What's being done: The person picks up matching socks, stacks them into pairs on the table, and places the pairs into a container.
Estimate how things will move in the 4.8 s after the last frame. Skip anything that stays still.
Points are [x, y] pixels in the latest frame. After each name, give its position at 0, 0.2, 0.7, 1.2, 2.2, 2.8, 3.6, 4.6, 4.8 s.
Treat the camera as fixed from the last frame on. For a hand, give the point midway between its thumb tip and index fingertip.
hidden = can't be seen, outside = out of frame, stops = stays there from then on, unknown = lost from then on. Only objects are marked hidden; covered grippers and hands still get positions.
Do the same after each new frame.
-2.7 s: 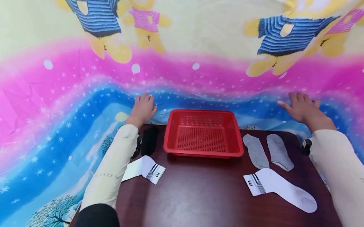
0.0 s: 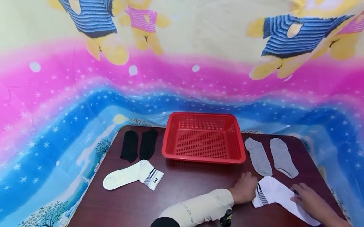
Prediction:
white sock with black-striped cuff: [282, 193] [281, 194] [279, 194] [265, 189] [239, 186] [223, 185] [209, 185] stops
right hand: [293, 199] [295, 199] [293, 198] [281, 192] [259, 190] [241, 187] [228, 187] stops

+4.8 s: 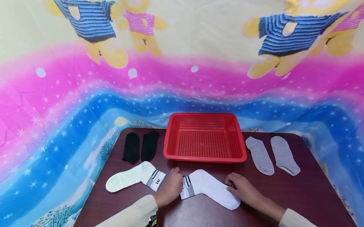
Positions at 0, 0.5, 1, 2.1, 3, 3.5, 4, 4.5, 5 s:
white sock with black-striped cuff: [209, 185] [208, 184] [208, 185] [208, 184] [213, 185] [213, 192] [212, 190] [208, 189] [209, 188]
left hand: [183, 182] [192, 193] [190, 194] [189, 194] [187, 186] [188, 189] [190, 180] [189, 174] [188, 175]
right hand: [229, 188] [228, 206] [230, 208] [230, 202] [236, 196] [240, 196] [237, 183] [234, 180] [233, 179]

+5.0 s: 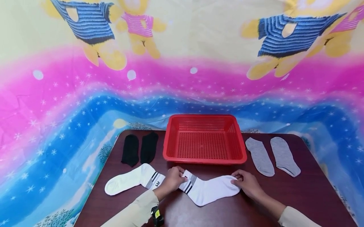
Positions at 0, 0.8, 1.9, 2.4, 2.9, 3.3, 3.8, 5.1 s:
white sock with black-striped cuff: [209, 190] [209, 189] [212, 182] stops
white sock with black-striped cuff: [134, 177] [134, 177] [134, 177] [135, 177] [135, 177] [134, 178] [134, 178] [165, 183]
left hand: [188, 178] [186, 179] [128, 173] [115, 180] [116, 181] [116, 183] [115, 187] [142, 184]
right hand: [234, 181] [234, 180] [192, 192] [165, 184] [161, 180] [160, 179] [160, 178] [194, 188]

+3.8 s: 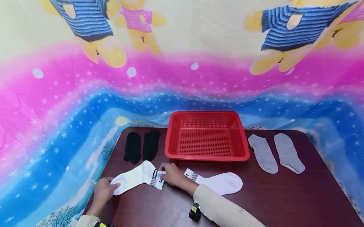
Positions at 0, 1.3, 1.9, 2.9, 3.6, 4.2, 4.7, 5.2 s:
white sock with black-striped cuff: [136, 176] [167, 181] [191, 184] [212, 196] [213, 200] stops
left hand: [118, 185] [144, 182] [168, 183] [187, 196] [188, 200] [193, 202] [196, 221] [194, 216]
right hand: [162, 176] [196, 186] [221, 191] [246, 206] [248, 211] [242, 211] [232, 221] [234, 219]

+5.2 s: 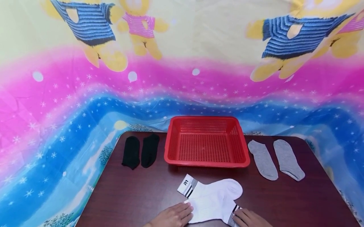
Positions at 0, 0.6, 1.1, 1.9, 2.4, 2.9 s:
white sock with black-striped cuff: [213, 207] [214, 197] [217, 204] [215, 215] stops
left hand: [194, 223] [189, 201] [190, 198] [188, 210] [188, 207] [192, 203]
right hand: [235, 226] [246, 202] [248, 193] [246, 208] [246, 209] [246, 204]

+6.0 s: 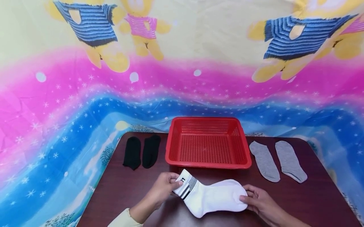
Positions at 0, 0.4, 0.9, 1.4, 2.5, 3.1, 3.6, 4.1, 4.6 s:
white sock with black-striped cuff: [219, 184] [219, 184] [219, 184] [219, 184] [219, 184] [211, 204] [214, 199] [213, 194] [214, 179]
white sock with black-striped cuff: [210, 198] [211, 194] [211, 194] [210, 195] [211, 195] [212, 195] [212, 195] [212, 192] [214, 173]
left hand: [185, 182] [186, 184] [186, 183] [184, 186] [187, 185] [187, 187] [188, 186] [188, 182] [186, 163]
right hand: [241, 194] [240, 188] [238, 187] [239, 190] [241, 186] [236, 187] [238, 188] [239, 184] [242, 163]

